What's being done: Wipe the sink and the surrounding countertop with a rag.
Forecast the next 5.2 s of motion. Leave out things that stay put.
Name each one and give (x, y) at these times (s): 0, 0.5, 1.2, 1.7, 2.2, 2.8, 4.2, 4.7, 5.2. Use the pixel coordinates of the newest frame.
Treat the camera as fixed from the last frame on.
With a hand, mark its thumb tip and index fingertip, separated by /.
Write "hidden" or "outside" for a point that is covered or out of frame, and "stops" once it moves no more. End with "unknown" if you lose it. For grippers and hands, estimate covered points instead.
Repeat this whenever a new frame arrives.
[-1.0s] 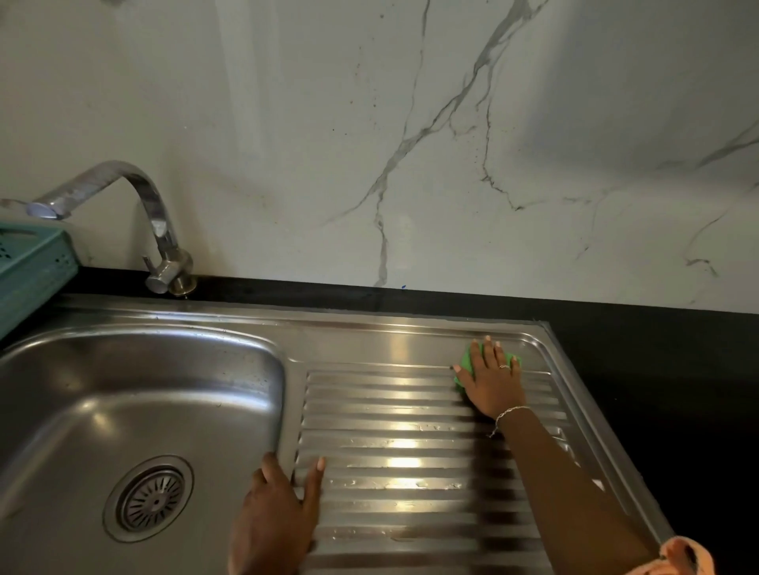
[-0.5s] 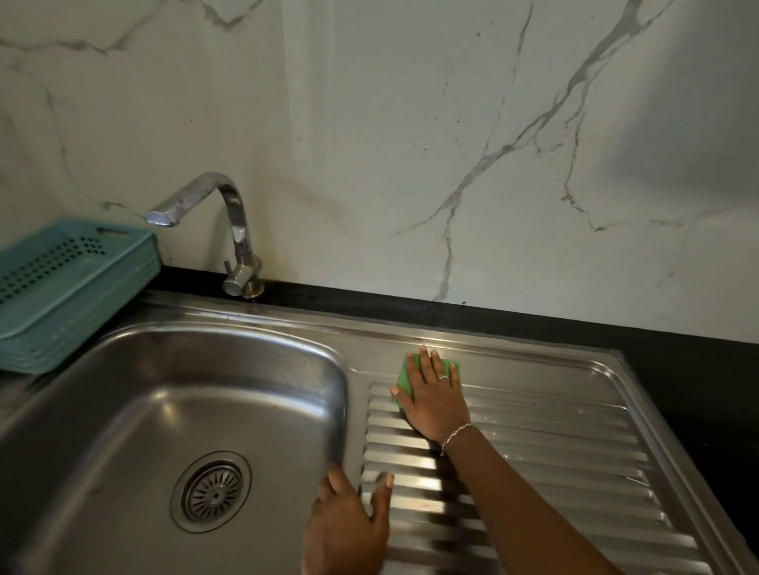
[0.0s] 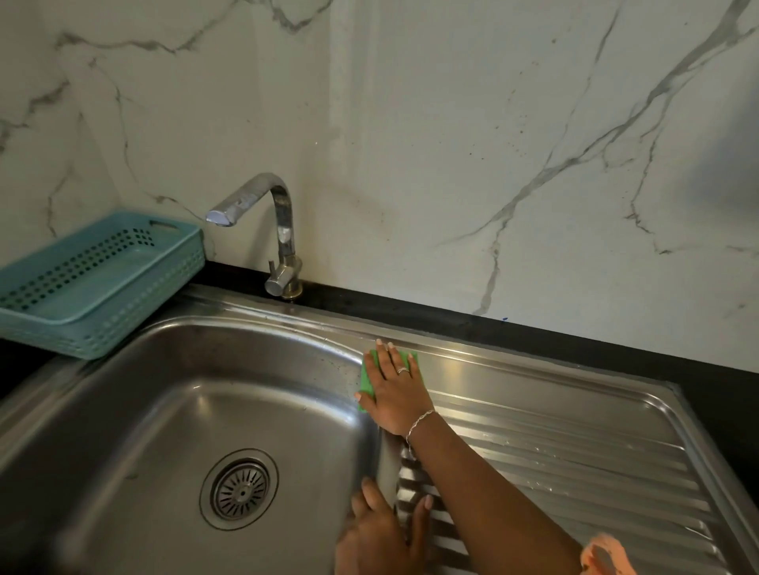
green rag: (384, 371) (374, 363) (472, 382) (622, 415) (649, 416) (653, 401) (397, 353) (353, 352) (271, 377)
left hand: (430, 478)/(397, 529) (434, 506)/(369, 479) (425, 490)/(374, 466) (427, 499)/(377, 479) (455, 494)/(390, 486) (474, 504)/(397, 498) unknown
right hand: (359, 389)/(367, 347) (358, 381)/(359, 339) (461, 387)/(463, 354) (610, 416)/(621, 387) (608, 409)/(646, 400) (621, 393)/(645, 377) (365, 355)/(388, 323) (328, 354)/(341, 323) (287, 358)/(286, 347)

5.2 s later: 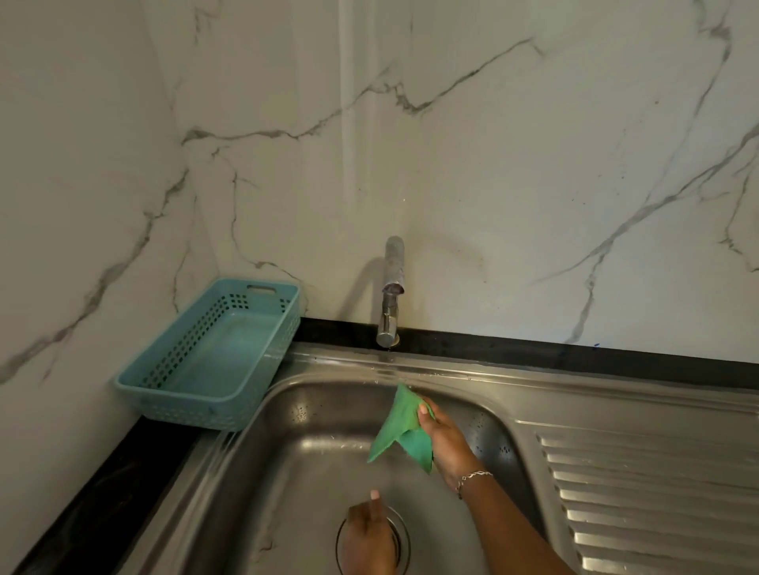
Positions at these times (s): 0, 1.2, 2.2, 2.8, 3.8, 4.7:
green rag: (403, 429) (446, 390) (303, 396) (298, 481) (229, 320) (187, 385)
left hand: (385, 492)/(393, 514) (282, 552)/(268, 530) (300, 571)/(284, 537) (260, 439)/(260, 404) (198, 311)/(204, 298) (162, 376)/(169, 371)
right hand: (419, 408)/(408, 397) (425, 395)/(440, 372) (298, 409)/(290, 386) (298, 445)/(292, 426) (249, 309)/(241, 296) (215, 381)/(205, 385)

